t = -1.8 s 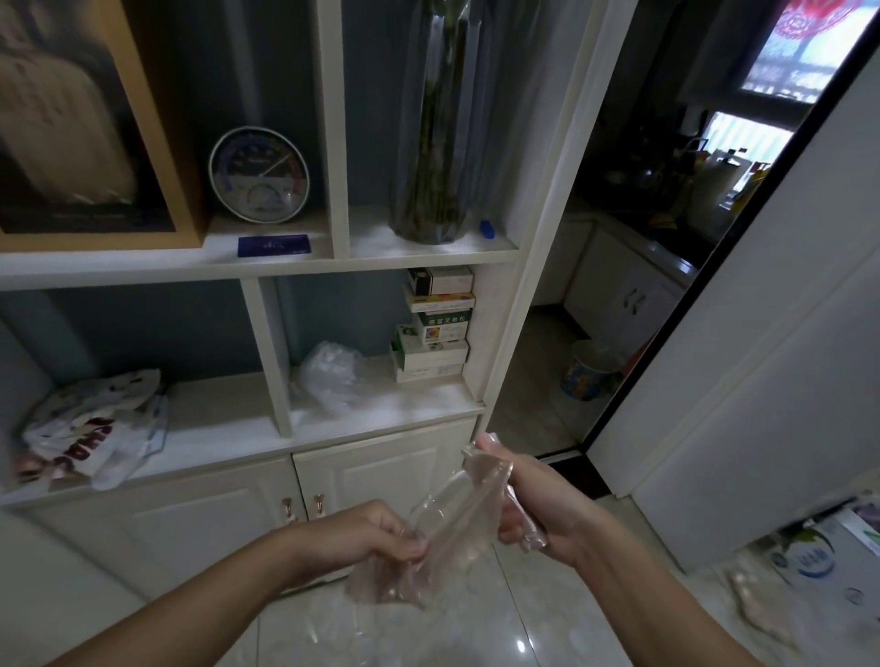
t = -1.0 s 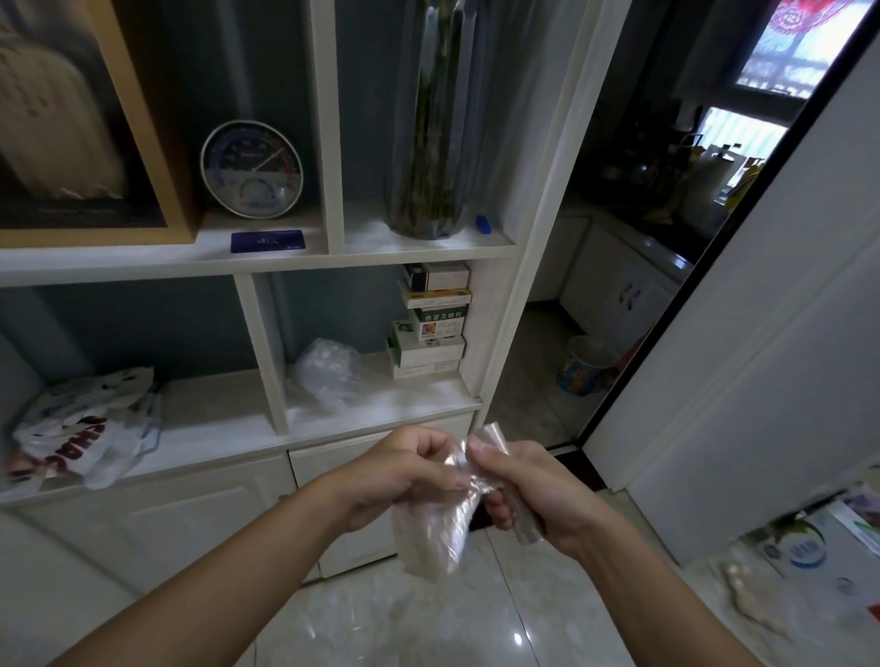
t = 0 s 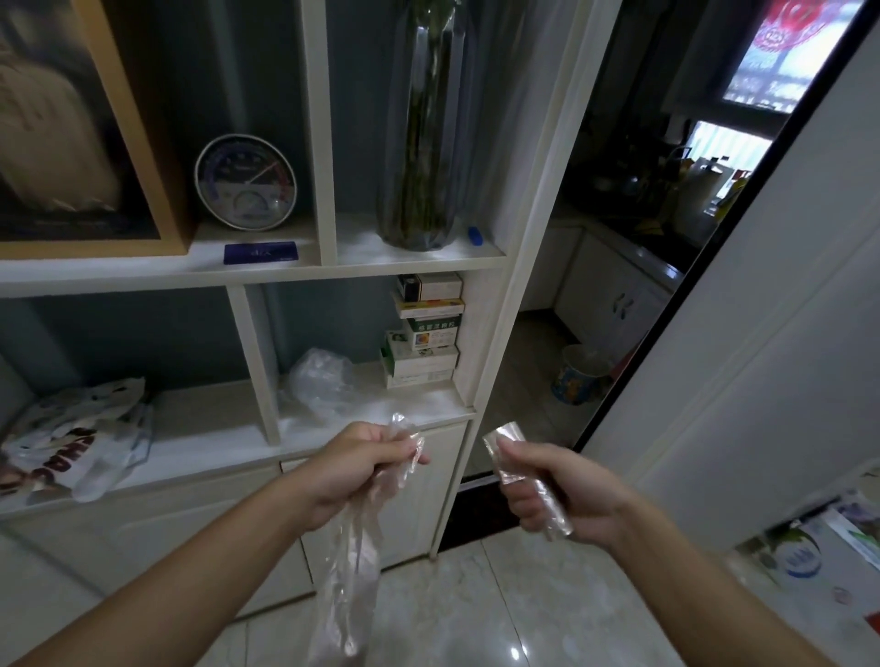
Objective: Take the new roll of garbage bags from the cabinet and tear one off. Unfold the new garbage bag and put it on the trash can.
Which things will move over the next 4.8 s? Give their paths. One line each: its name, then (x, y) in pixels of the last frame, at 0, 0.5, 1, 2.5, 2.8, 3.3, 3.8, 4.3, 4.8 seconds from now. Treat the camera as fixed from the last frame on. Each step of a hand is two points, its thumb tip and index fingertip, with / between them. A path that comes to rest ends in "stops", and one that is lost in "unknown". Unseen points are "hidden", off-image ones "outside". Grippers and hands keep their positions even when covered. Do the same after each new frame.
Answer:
small roll of translucent garbage bags: (529, 481) (423, 483) (377, 399) hidden (370, 393) (370, 393) hidden hidden hidden
translucent plastic garbage bag: (355, 550) (313, 526) (294, 472) (365, 454) (457, 560) outside hidden hidden hidden
left hand: (420, 448)/(431, 464) (331, 466)/(340, 459) (304, 440)/(307, 436) (371, 401)/(377, 406) (471, 544)/(488, 560) outside unknown
right hand: (491, 450)/(507, 474) (420, 463)/(401, 478) (370, 413)/(374, 406) (382, 482)/(381, 481) (492, 530)/(480, 538) outside unknown

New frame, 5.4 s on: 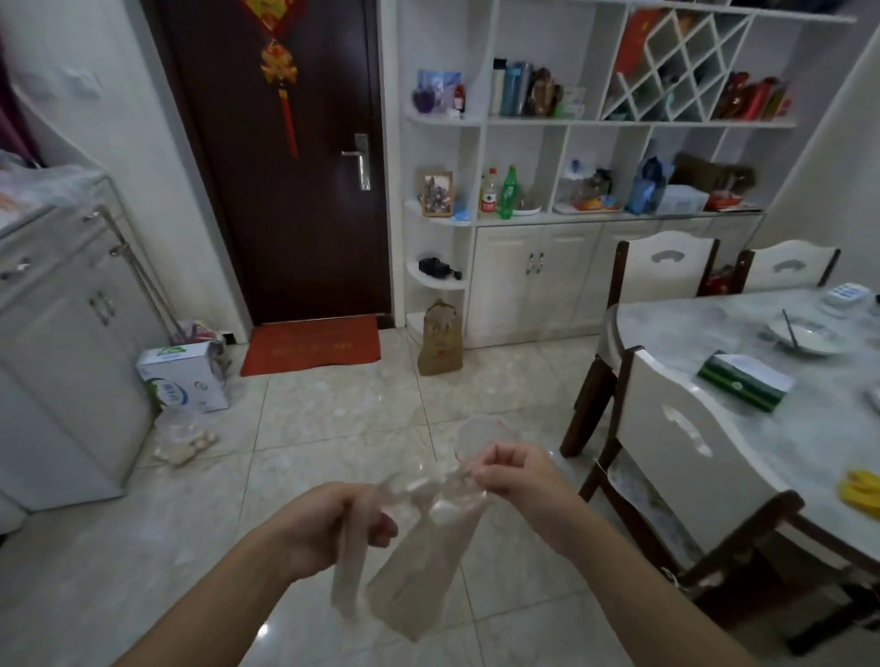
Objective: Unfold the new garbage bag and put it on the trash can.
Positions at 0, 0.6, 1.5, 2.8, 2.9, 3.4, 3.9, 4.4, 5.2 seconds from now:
translucent plastic garbage bag: (417, 550) (481, 436) (430, 444) (458, 468) (461, 474) (461, 471) (416, 433) (443, 453) (435, 451)
left hand: (383, 500)/(400, 515) (477, 445)/(479, 436) (391, 386)/(402, 400) (429, 433)/(438, 431) (425, 445)/(437, 441) (419, 459)/(446, 436) (390, 457)/(385, 425) (451, 408)/(447, 383) (423, 383)/(418, 389)
right hand: (470, 478)/(472, 480) (491, 399)/(486, 405) (455, 410)/(452, 409) (481, 509)/(460, 468) (494, 513)/(469, 475) (478, 384)/(442, 422) (467, 414)/(467, 405) (464, 411)/(456, 412) (474, 388)/(474, 394)

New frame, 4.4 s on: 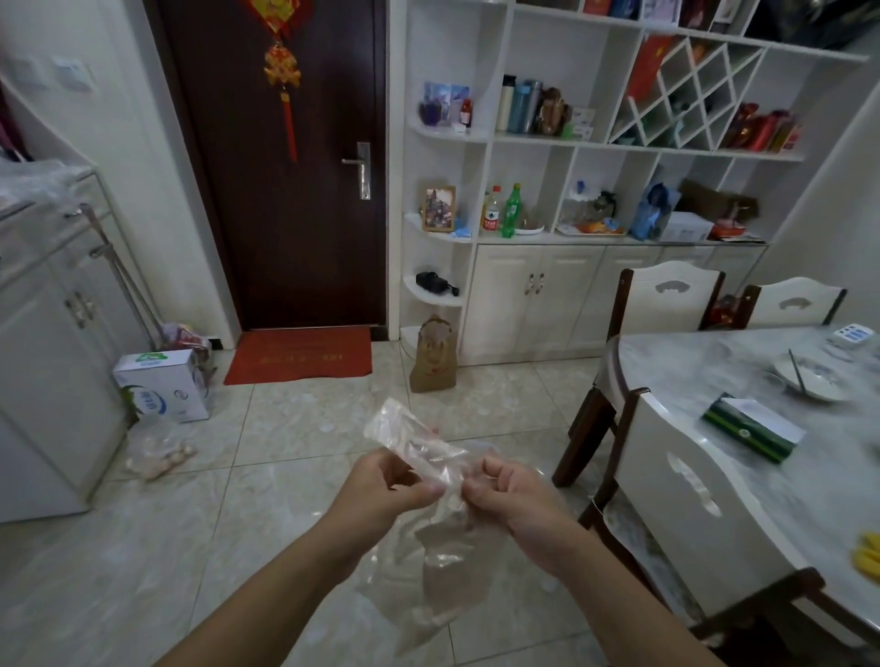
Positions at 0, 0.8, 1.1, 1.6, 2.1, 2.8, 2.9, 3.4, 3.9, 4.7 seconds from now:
translucent plastic garbage bag: (433, 536) (423, 535) (414, 537) (400, 531) (405, 531) (414, 560) (409, 563) (442, 572) (414, 585) (412, 600)
left hand: (445, 484)/(442, 451) (413, 448)/(407, 455) (375, 436)/(377, 450) (342, 445)/(340, 452) (374, 464)/(379, 462) (440, 488)/(414, 431) (446, 508)/(430, 449) (408, 501)/(413, 467) (332, 541)/(333, 554) (341, 515)/(345, 520)
right hand: (459, 484)/(450, 481) (472, 461)/(472, 464) (483, 461)/(478, 468) (502, 464)/(488, 463) (491, 478)/(477, 472) (455, 485)/(448, 469) (452, 492)/(450, 477) (451, 557)/(442, 582) (496, 551)/(507, 561) (482, 523)/(486, 520)

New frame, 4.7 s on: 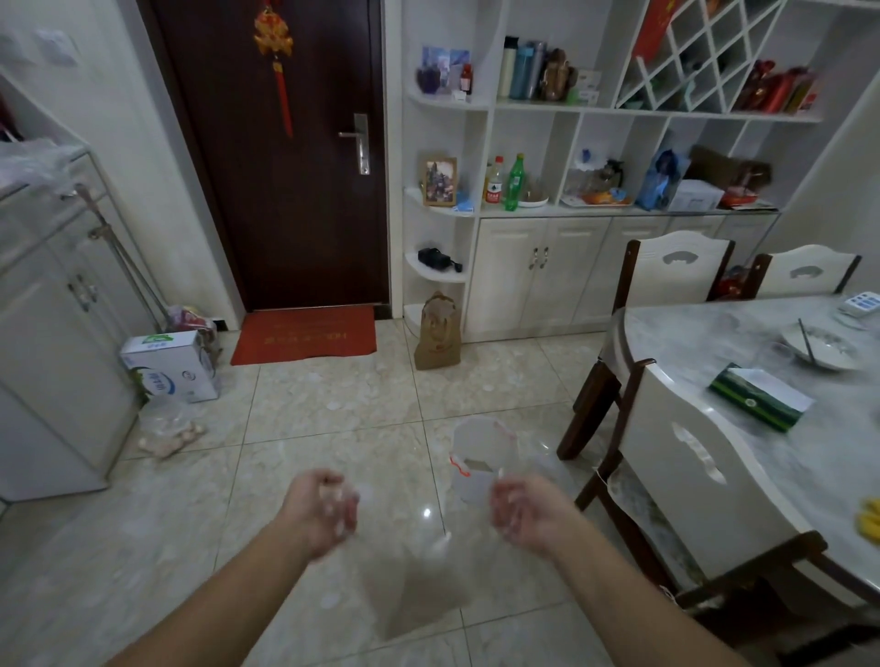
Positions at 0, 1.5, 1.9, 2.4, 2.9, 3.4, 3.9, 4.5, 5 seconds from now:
translucent plastic garbage bag: (419, 564) (433, 516) (437, 554) (465, 558) (469, 540) (475, 526) (453, 536) (436, 529) (430, 555)
left hand: (347, 485)/(352, 489) (359, 547)/(363, 535) (373, 600)/(355, 593) (397, 529)/(445, 564) (465, 509)/(443, 513) (430, 505)/(441, 517) (435, 466)/(435, 504) (358, 486)/(367, 508) (330, 524)/(333, 517)
right hand: (487, 491)/(491, 488) (505, 496)/(498, 504) (526, 459)/(511, 462) (505, 450)/(495, 465) (507, 444)/(500, 457) (522, 438)/(524, 450) (485, 472)/(515, 478) (498, 508)/(495, 505) (516, 542)/(525, 537)

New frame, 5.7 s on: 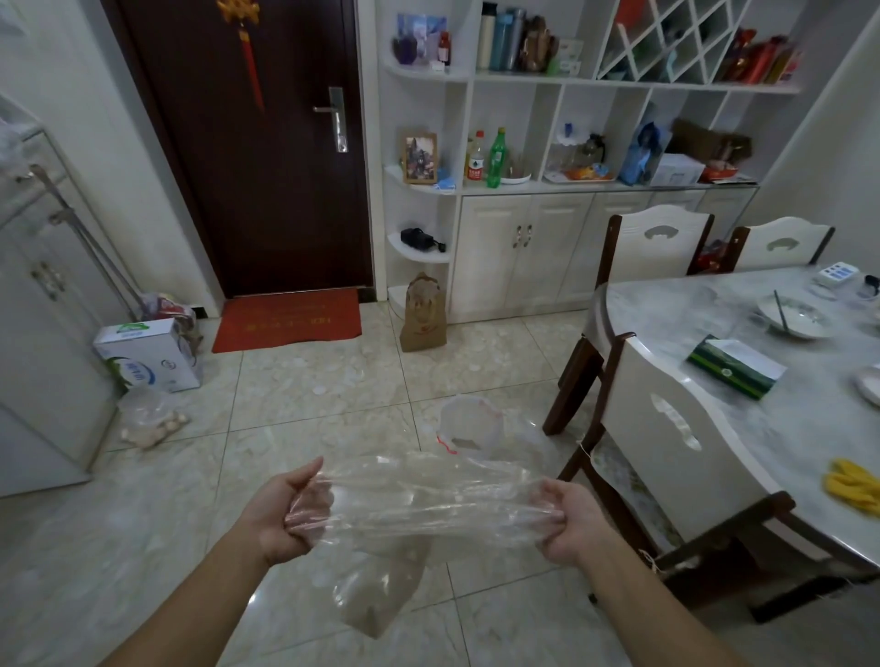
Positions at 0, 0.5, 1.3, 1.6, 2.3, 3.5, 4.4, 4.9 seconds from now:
translucent plastic garbage bag: (417, 520) (401, 542) (408, 536) (413, 547) (422, 535) (432, 521) (403, 504) (434, 470)
left hand: (333, 462)/(314, 487) (397, 456)/(408, 497) (367, 483)/(373, 496) (390, 481)/(388, 488) (378, 522)/(392, 497) (369, 455)/(367, 475) (312, 490)/(277, 500) (353, 449)/(355, 465)
right hand: (535, 487)/(538, 494) (385, 503)/(425, 435) (412, 517)/(436, 494) (443, 479)/(457, 498) (474, 466)/(470, 438) (504, 444)/(496, 465) (524, 480)/(522, 487) (496, 448)/(508, 452)

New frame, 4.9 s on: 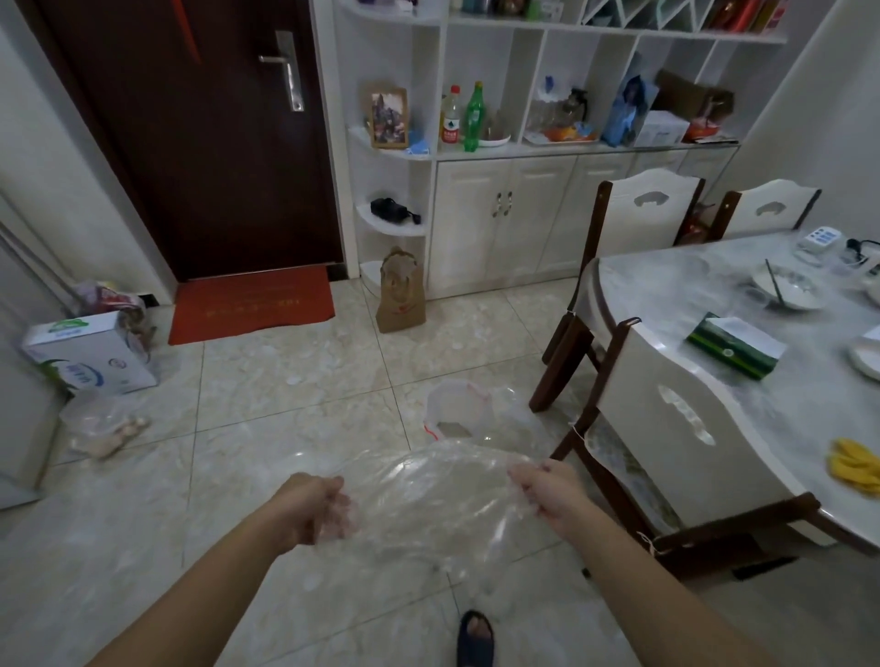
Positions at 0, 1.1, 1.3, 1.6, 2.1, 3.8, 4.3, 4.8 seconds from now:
translucent plastic garbage bag: (437, 506) (503, 230) (492, 279) (488, 309) (478, 315) (453, 359) (450, 393) (451, 411)
left hand: (340, 489)/(344, 509) (454, 197)/(465, 197) (448, 250)/(456, 252) (434, 299)/(438, 300) (450, 303)/(460, 307) (447, 365)/(456, 369) (430, 385)/(425, 381) (457, 424)/(447, 419)
right hand: (507, 473)/(520, 477) (531, 200)/(543, 190) (525, 260)/(528, 260) (526, 307)/(532, 306) (503, 297)/(506, 291) unknown

